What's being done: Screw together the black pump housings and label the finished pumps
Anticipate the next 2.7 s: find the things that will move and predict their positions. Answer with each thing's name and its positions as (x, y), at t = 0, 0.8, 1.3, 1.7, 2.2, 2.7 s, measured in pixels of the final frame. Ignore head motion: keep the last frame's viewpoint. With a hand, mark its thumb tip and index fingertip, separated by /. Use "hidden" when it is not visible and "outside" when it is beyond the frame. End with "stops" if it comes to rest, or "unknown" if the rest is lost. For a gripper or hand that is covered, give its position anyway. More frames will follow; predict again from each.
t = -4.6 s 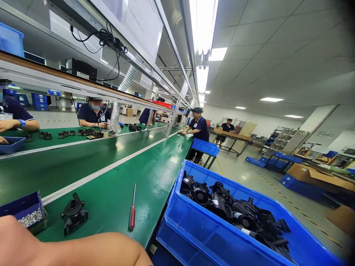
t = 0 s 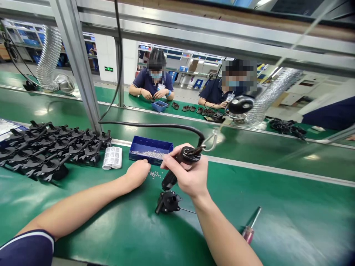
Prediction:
black electric screwdriver: (179, 167) (190, 174) (189, 172) (190, 175) (187, 173) (203, 175)
black pump housing: (168, 202) (168, 204) (168, 204) (169, 204) (169, 204) (161, 214)
left hand: (146, 171)/(149, 174) (170, 204)/(163, 201) (168, 208)/(163, 204) (168, 209)/(163, 205) (169, 208)/(164, 202) (150, 188)/(150, 190)
right hand: (164, 156)/(171, 159) (177, 163)/(183, 162) (177, 162)/(184, 161) (179, 175)/(186, 170) (174, 171)/(180, 164) (187, 164)/(195, 164)

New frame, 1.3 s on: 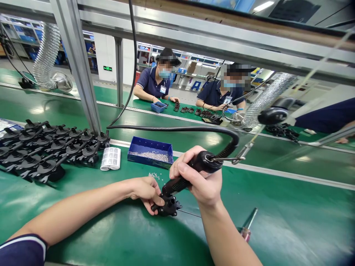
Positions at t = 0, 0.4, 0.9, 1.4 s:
black electric screwdriver: (190, 174) (190, 177) (187, 175) (203, 178)
black pump housing: (168, 205) (168, 206) (168, 205) (159, 215)
left hand: (167, 210)/(161, 205) (167, 210)/(161, 206) (167, 210)/(162, 204) (149, 189)/(149, 191)
right hand: (177, 164)/(185, 163) (179, 178)/(186, 172) (175, 173)/(180, 166) (188, 166)/(196, 166)

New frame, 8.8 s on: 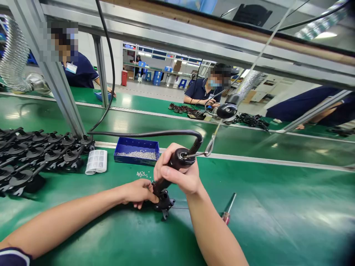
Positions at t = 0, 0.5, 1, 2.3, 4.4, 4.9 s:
black electric screwdriver: (172, 170) (177, 170) (182, 168) (173, 166) (180, 163) (175, 160)
black pump housing: (164, 204) (164, 205) (164, 204) (153, 201) (148, 193) (146, 190)
left hand: (161, 203)/(153, 197) (164, 208)/(158, 203) (161, 208)/(160, 204) (158, 216)/(157, 188) (153, 204)/(152, 174) unknown
right hand: (159, 171)/(165, 164) (162, 163)/(169, 157) (166, 163)/(174, 155) (159, 157)/(166, 153) (166, 161)/(172, 158) unknown

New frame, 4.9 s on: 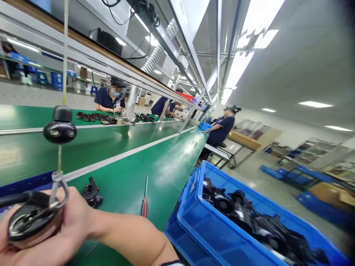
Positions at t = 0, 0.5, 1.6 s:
black electric screwdriver: (53, 218) (53, 213) (42, 261)

